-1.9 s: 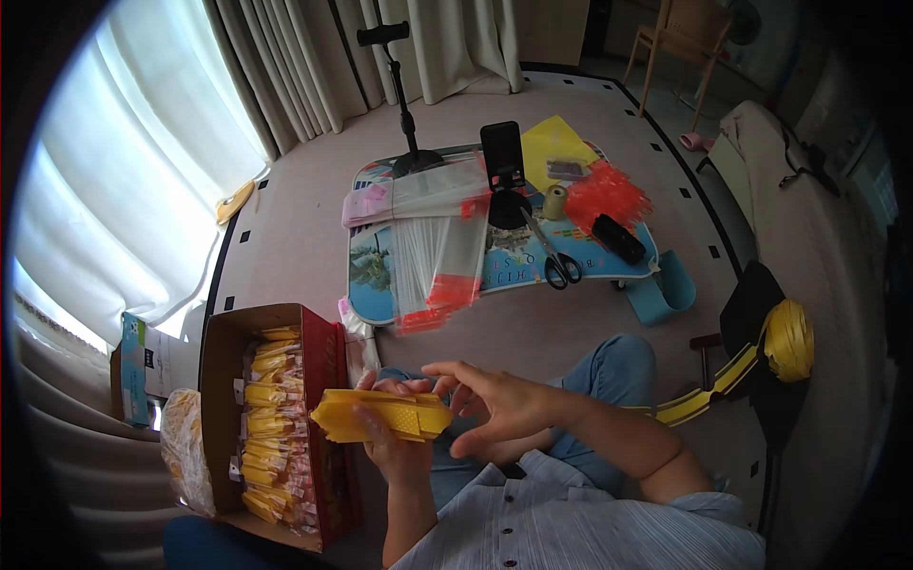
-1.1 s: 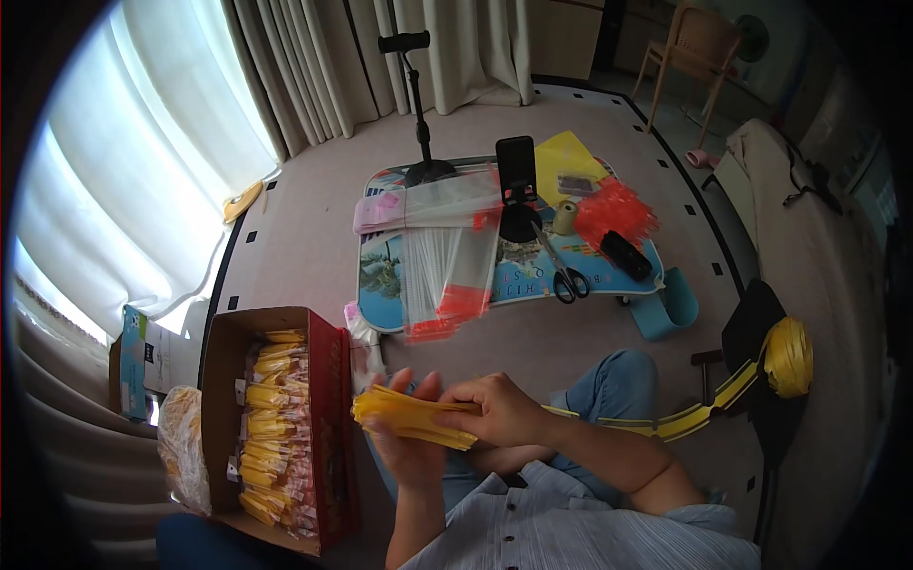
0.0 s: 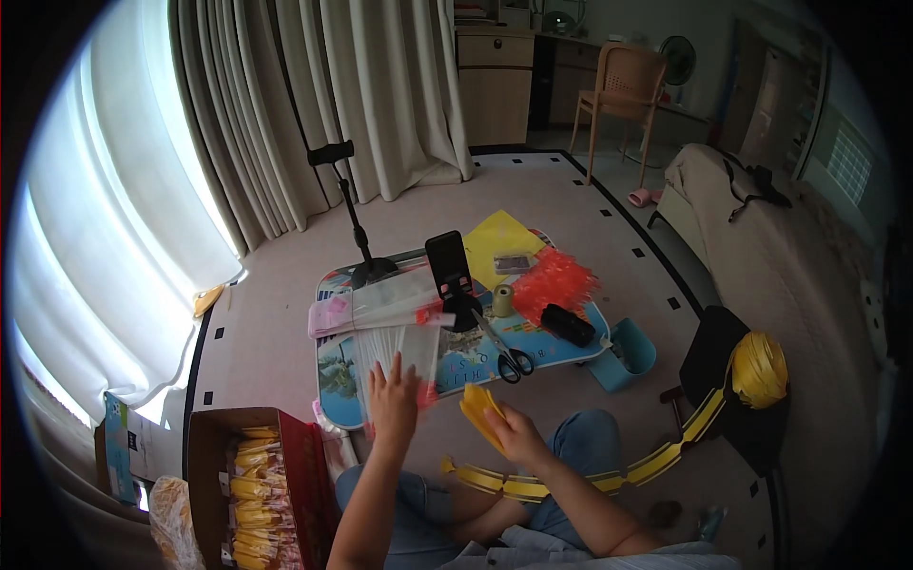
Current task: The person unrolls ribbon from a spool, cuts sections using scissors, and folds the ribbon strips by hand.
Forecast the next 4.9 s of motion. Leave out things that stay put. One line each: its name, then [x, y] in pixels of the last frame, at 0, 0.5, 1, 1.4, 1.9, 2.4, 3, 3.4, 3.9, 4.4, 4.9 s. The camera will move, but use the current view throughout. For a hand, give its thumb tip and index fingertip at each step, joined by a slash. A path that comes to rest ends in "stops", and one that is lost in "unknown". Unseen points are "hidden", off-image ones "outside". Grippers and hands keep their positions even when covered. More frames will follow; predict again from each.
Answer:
folded yellow ribbon bundle: [485, 418] [452, 437] [435, 479] [445, 481] [428, 486] [421, 486] [422, 483] [420, 482] [401, 484] [385, 496] [382, 495]
clear plastic bag with white header: [414, 359] [440, 442] [422, 452] [319, 470] [300, 475] [358, 483] [362, 472] [349, 468] [372, 470] [362, 492] [359, 491]
left hand: [417, 383]/[411, 368] [452, 501]/[476, 491] [471, 503]/[476, 484] [373, 465]/[389, 464] [368, 471]/[381, 457] [396, 475]/[408, 458] [411, 470]/[419, 461] [398, 463]/[409, 457] [446, 480]/[462, 471] [439, 480]/[452, 459] [439, 485]/[436, 468]
right hand: [484, 409]/[479, 410] [447, 425]/[433, 423] [433, 446]/[418, 432] [463, 462]/[469, 459] [456, 469]/[459, 460] [440, 478]/[441, 423] [444, 478]/[439, 410] [484, 485]/[463, 473] [473, 489]/[461, 483] [471, 490]/[460, 492] [465, 495]/[457, 493]

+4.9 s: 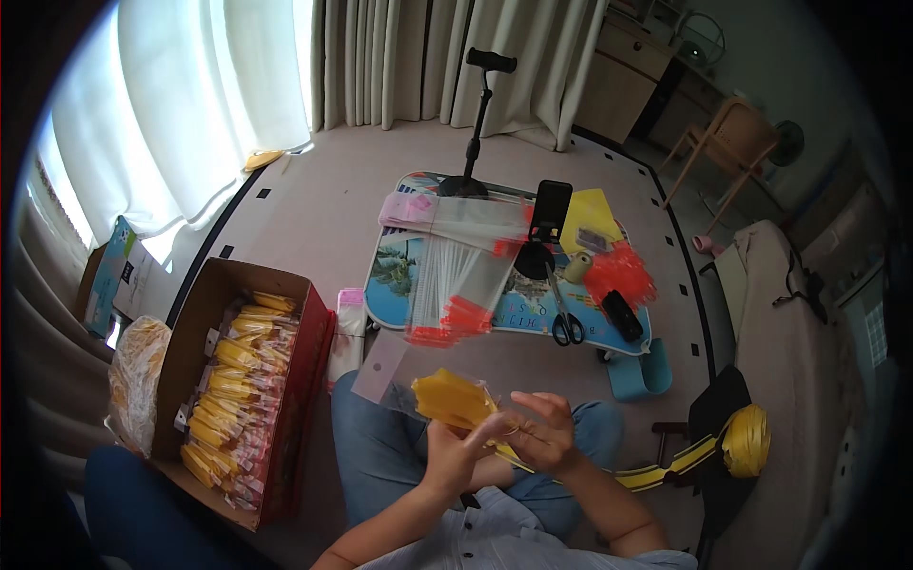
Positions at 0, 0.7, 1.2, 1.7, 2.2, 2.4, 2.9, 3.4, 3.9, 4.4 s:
folded yellow ribbon bundle: [455, 402] [409, 390] [220, 448] [205, 468] stops
clear plastic bag with white header: [425, 390] [395, 385] [212, 445] [211, 473] stops
folded yellow ribbon bundle: hidden hidden hidden hidden [400, 434] [334, 414] [363, 415] [408, 433] [275, 392] [224, 387]
left hand: [490, 413]/[487, 395] [395, 380]/[417, 375] [190, 438]/[157, 453] [458, 479]/[442, 408] [389, 422]/[421, 388] [300, 394]/[326, 361] [340, 417]/[384, 384] [430, 452]/[438, 387] [251, 372]/[269, 360] [200, 367]/[214, 355]
right hand: [506, 433]/[501, 428] [505, 434]/[496, 423] [491, 450]/[497, 445] [432, 444]/[427, 433] [358, 405]/[357, 394] [439, 397]/[434, 404] [437, 433]/[442, 426] [404, 416]/[407, 402] [435, 438]/[420, 460] [396, 468]/[394, 465]

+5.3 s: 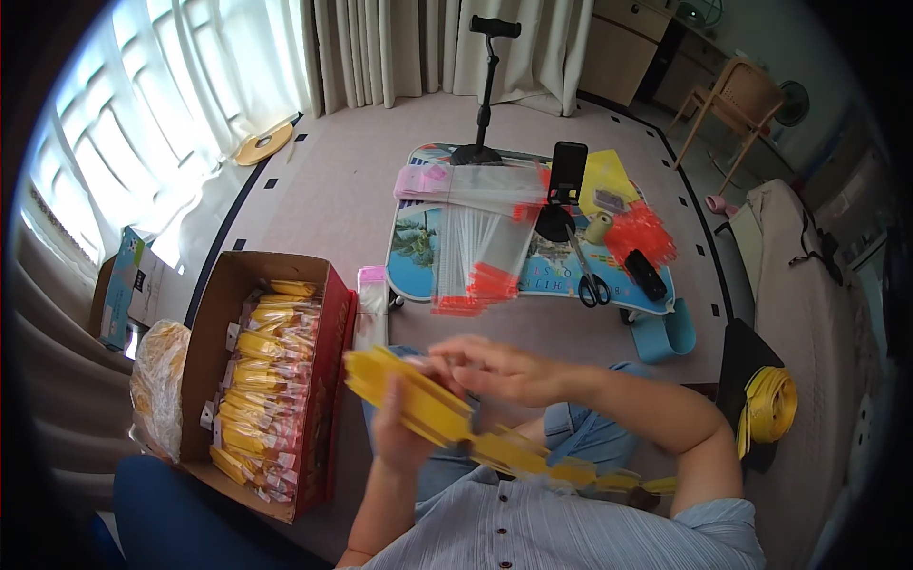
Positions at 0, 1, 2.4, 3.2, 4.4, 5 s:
folded yellow ribbon bundle: [407, 396] [481, 402] [381, 380] [416, 384] [444, 400] [430, 401]
black-handled scissors: [588, 275] [588, 275] [493, 442] [477, 446] [589, 274] [589, 274]
left hand: [392, 377]/[425, 366] [480, 397]/[503, 369] [354, 370]/[378, 344] [393, 377]/[411, 339] [408, 369]/[433, 329] [389, 374]/[408, 334]
right hand: [458, 394]/[436, 377] [462, 388]/[466, 383] [506, 474]/[487, 440] [482, 475]/[473, 438] [503, 424]/[487, 422] [480, 421]/[486, 403]

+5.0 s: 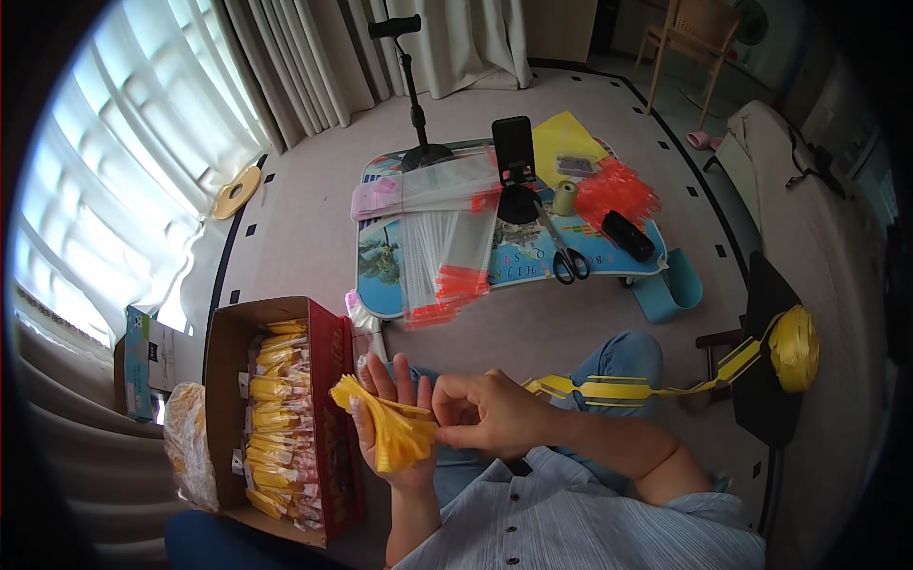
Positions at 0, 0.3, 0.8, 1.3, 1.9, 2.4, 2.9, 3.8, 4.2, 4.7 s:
folded yellow ribbon bundle: [389, 425] [369, 425] [375, 426] [420, 405] [546, 325] [516, 304] [499, 378] [489, 388] [477, 380] [485, 376]
clear plastic bag with white header: hidden hidden hidden hidden [470, 231] [495, 303] [394, 340] [386, 349] [390, 348] [412, 345]
left hand: [351, 405]/[358, 364] [343, 412]/[359, 374] [364, 412]/[380, 375] [349, 386]/[387, 385] [458, 254]/[455, 238] [484, 372]/[473, 339] [426, 380]/[445, 385] [441, 385]/[461, 372] [429, 373]/[447, 366] [440, 369]/[461, 368]
right hand: [440, 438]/[445, 419] [430, 418]/[431, 398] [426, 434]/[428, 415] [443, 404]/[443, 384] [542, 332]/[544, 334] [500, 297]/[485, 295] [493, 369]/[495, 367] [481, 389]/[500, 322] [527, 415]/[520, 340] [534, 411]/[519, 402]

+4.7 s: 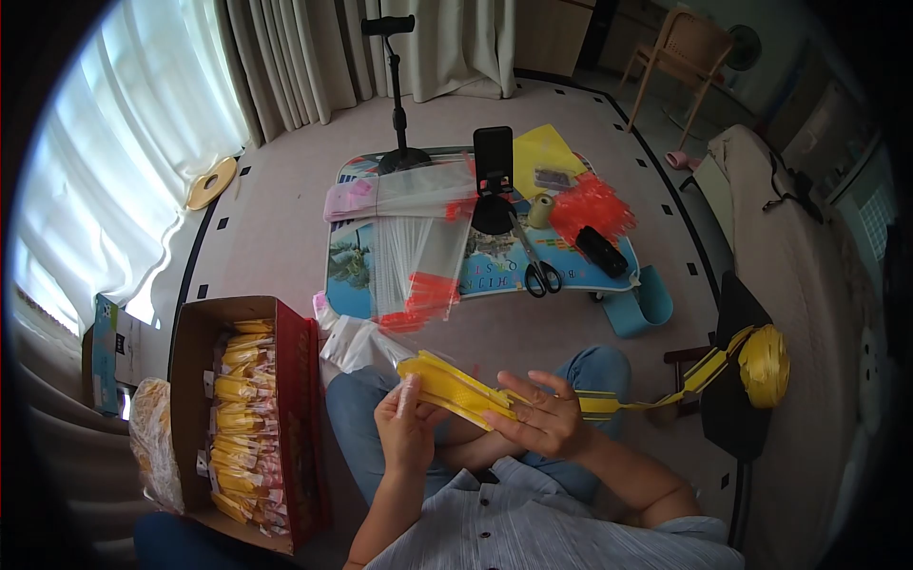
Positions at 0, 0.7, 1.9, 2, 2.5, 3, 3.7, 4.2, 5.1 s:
yellow ribbon spool with trailing strip: [763, 366] [763, 366] [763, 366] [763, 366] [762, 366] [760, 374] [757, 382] stops
folded yellow ribbon bundle: [456, 390] [431, 390] [394, 397] [369, 394] [242, 478] [232, 507] stops
clear plastic bag with white header: [382, 356] [391, 374] [371, 391] [355, 391] [237, 476] [238, 510] stops
folded yellow ribbon bundle: hidden hidden hidden hidden hidden hidden [372, 433] [254, 435] [309, 433]
left hand: [409, 380]/[430, 379] [439, 388]/[463, 372] [374, 396]/[394, 369] [354, 394]/[367, 373] [209, 472]/[182, 492] [399, 438]/[342, 366] [339, 424]/[363, 389] [226, 433]/[231, 402] [297, 457]/[318, 399]
right hand: [503, 424]/[489, 416] [484, 423]/[470, 419] [481, 433]/[467, 429] [478, 429]/[462, 423] [501, 392]/[522, 395] [433, 410]/[435, 403] [313, 415]/[320, 408] [437, 444]/[433, 431] [345, 465]/[346, 456]

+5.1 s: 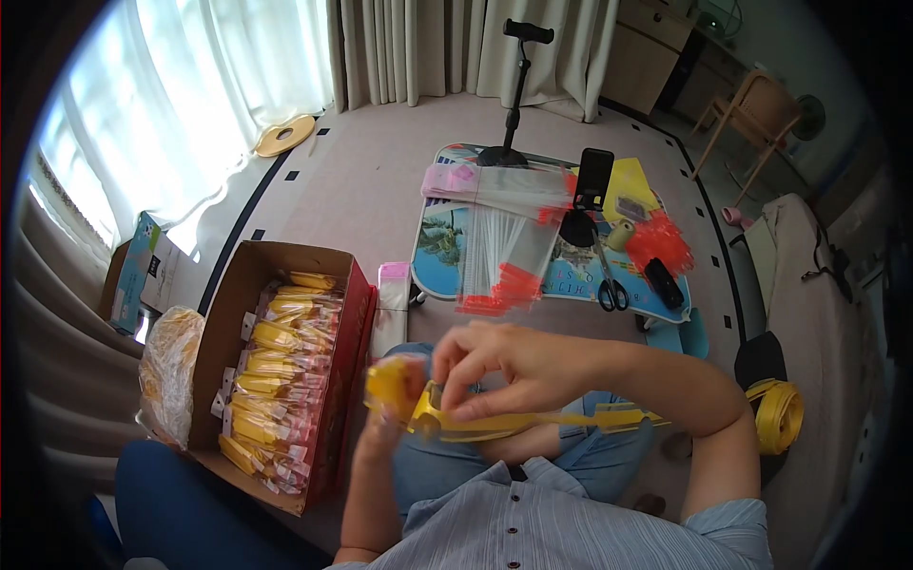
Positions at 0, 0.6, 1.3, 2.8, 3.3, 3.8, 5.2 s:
yellow ribbon spool with trailing strip: [776, 416] [779, 411] [760, 427] [771, 418] [782, 421] [821, 380] [791, 345]
black-handled scissors: [608, 281] [608, 281] [608, 281] [608, 281] [608, 281] [609, 269] [501, 441]
folded yellow ribbon bundle: [394, 389] [407, 391] [251, 388] [268, 396] [440, 423] [465, 395] [463, 377]
left hand: [381, 411]/[407, 358] [372, 375]/[398, 358] [224, 367]/[240, 358] [248, 381]/[271, 369] [433, 457]/[449, 371] [458, 377]/[466, 364] [441, 364]/[461, 342]
right hand: [463, 419]/[456, 413] [440, 370]/[408, 346] [437, 433]/[432, 426] [440, 438]/[438, 430] [410, 415]/[403, 406] [609, 288]/[612, 278] [499, 468]/[498, 423]

